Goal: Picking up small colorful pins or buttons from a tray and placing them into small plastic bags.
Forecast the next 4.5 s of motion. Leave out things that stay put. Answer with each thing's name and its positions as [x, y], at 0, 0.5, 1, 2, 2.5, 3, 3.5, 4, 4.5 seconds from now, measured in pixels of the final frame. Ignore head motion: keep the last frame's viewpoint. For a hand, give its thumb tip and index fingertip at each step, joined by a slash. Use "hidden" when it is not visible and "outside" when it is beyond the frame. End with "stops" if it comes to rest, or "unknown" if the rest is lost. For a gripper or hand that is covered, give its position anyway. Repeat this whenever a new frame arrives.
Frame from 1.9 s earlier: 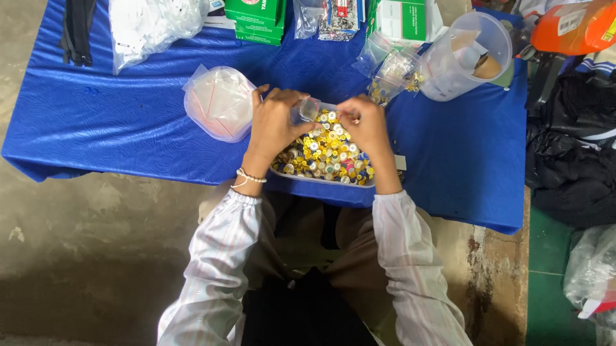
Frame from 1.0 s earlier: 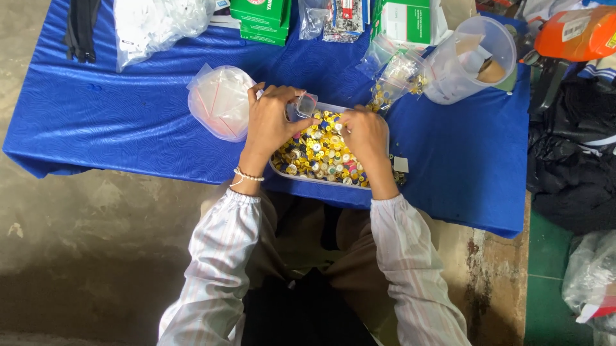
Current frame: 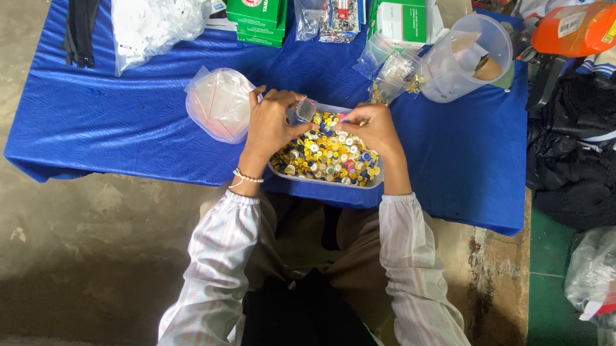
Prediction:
right hand: [333, 129]/[337, 121] [338, 121]/[332, 116] [321, 132]/[322, 127] [334, 113]/[329, 106] [328, 128]/[328, 125] [333, 122]/[329, 118] [324, 132]/[326, 127] [306, 131]/[304, 119] [347, 153]/[342, 148]

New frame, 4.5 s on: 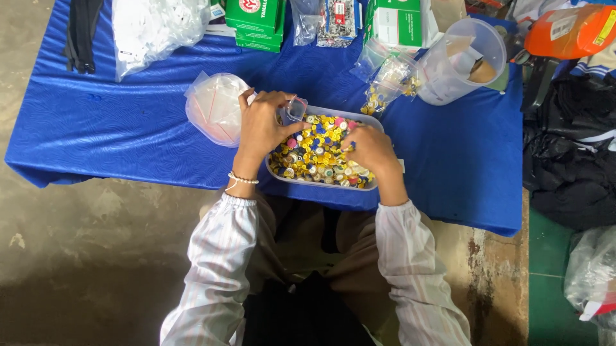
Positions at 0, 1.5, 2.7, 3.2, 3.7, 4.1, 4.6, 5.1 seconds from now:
small clear zip bag: [295, 111] [311, 127] [310, 124] [312, 128] [322, 129] [337, 117] [329, 118] [322, 118]
left hand: [305, 127]/[295, 100] [317, 142]/[313, 117] [316, 142]/[311, 114] [319, 144]/[318, 117] [330, 144]/[326, 121] [322, 129]/[327, 108] [322, 124]/[319, 116] [322, 123]/[314, 109]
right hand: [345, 156]/[340, 150] [318, 127]/[319, 120] [332, 126]/[333, 114] [326, 127]/[320, 118] [329, 134]/[324, 126] [343, 122]/[340, 114] [339, 128]/[335, 120] [330, 128]/[330, 117]

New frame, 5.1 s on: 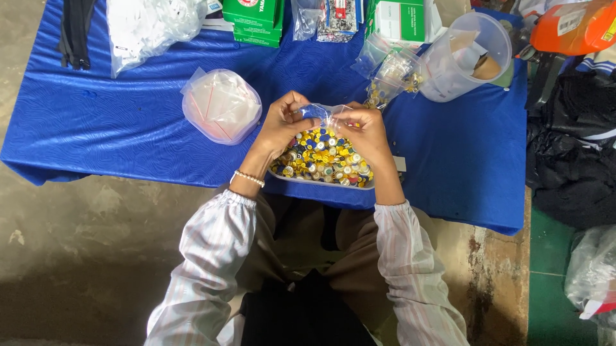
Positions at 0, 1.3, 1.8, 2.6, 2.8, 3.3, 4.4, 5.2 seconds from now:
small clear zip bag: [321, 115] [304, 98] [307, 105] [323, 122] [319, 114] [339, 126] [337, 118] [304, 115]
left hand: [321, 121]/[313, 106] [297, 95]/[298, 91] [300, 104]/[307, 95] [316, 125]/[325, 116] [317, 122]/[326, 112] [338, 152]/[343, 139] [339, 118]/[349, 128] [306, 113]/[296, 111]
right hand: [330, 126]/[329, 115] [352, 143]/[351, 132] [324, 139]/[322, 138] [332, 120]/[325, 115] [325, 123]/[325, 115] [344, 114]/[347, 107] [346, 113]/[343, 106] [310, 141]/[310, 141]

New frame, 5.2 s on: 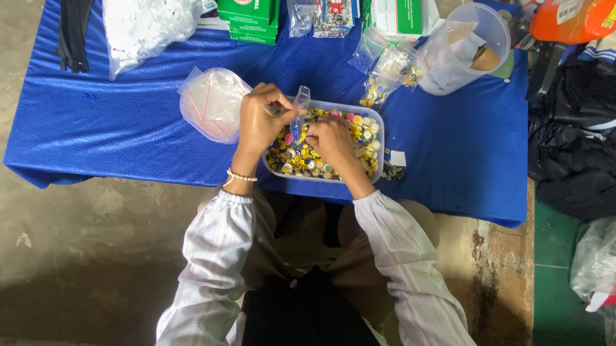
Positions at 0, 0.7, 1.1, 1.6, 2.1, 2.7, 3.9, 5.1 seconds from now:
small clear zip bag: [299, 111] [311, 121] [311, 127] [307, 115] [299, 110] [298, 113] [305, 126] [298, 120]
left hand: [301, 110]/[292, 108] [309, 123]/[313, 110] [316, 136]/[319, 116] [314, 131]/[313, 111] [313, 124]/[305, 101] [312, 127]/[307, 104] [314, 140]/[312, 119] [300, 134]/[302, 110]
right hand: [308, 139]/[308, 138] [318, 124]/[314, 122] [318, 136]/[316, 133] [336, 109]/[335, 108] [311, 143]/[309, 140] [319, 144]/[314, 144] [317, 127]/[317, 123] [323, 122]/[323, 114]

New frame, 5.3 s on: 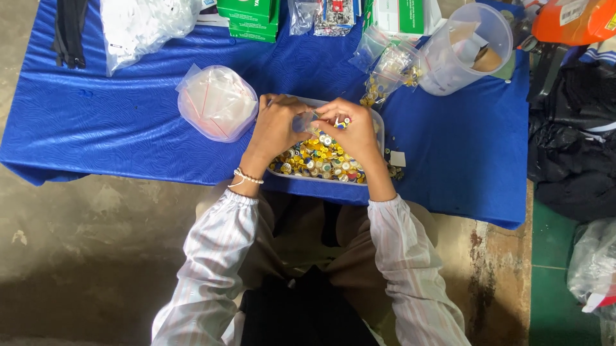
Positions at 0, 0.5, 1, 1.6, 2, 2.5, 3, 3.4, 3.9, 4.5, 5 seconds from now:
small clear zip bag: [304, 123] [298, 115] [310, 125] [306, 120] [305, 119] [299, 115] [294, 111] [305, 121] [295, 112] [302, 119] [297, 117]
left hand: [308, 139]/[311, 113] [304, 130]/[302, 102] [314, 141]/[315, 116] [309, 135]/[309, 109] [309, 137]/[309, 110] [306, 128]/[304, 101] [302, 125]/[297, 97] [313, 138]/[311, 111] [302, 128]/[297, 100] [308, 136]/[307, 109] [302, 132]/[299, 104]
right hand: [313, 125]/[314, 112] [339, 129]/[336, 126] [326, 123]/[326, 117] [341, 134]/[345, 131] [345, 126]/[342, 124] [332, 108]/[330, 105] [329, 125]/[329, 122] [314, 122]/[314, 116] [325, 119]/[323, 114] [315, 121]/[312, 114] [325, 120]/[322, 118]

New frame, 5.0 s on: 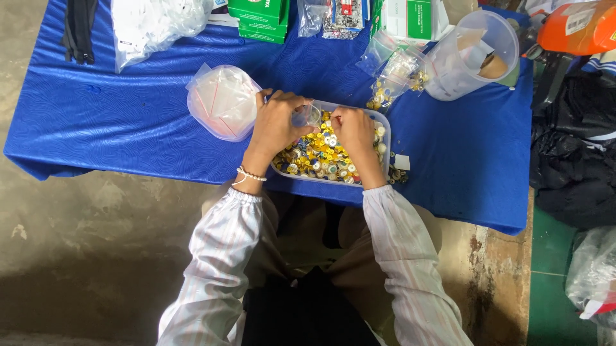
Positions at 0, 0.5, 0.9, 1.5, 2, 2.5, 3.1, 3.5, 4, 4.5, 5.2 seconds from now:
small clear zip bag: [306, 117] [309, 118] [306, 114] [305, 115] [304, 112] [299, 106] [301, 111] [303, 115] [304, 111] [310, 108] [331, 107]
left hand: [310, 132]/[308, 104] [312, 133]/[312, 107] [311, 130]/[308, 104] [309, 129]/[308, 103] [311, 124]/[310, 99] [307, 120]/[303, 93] [306, 126]/[304, 99] [306, 129]/[307, 103] [311, 126]/[307, 99] [320, 119]/[309, 100] [327, 103]/[333, 100]
right hand: [331, 121]/[329, 119] [339, 112]/[333, 105] [333, 111]/[328, 106] [337, 114]/[333, 113] [332, 102]/[326, 99] [317, 127]/[314, 126] [321, 134]/[319, 127] [329, 120]/[327, 117] [329, 130]/[328, 128] [328, 118]/[322, 108] [342, 108]/[346, 90]

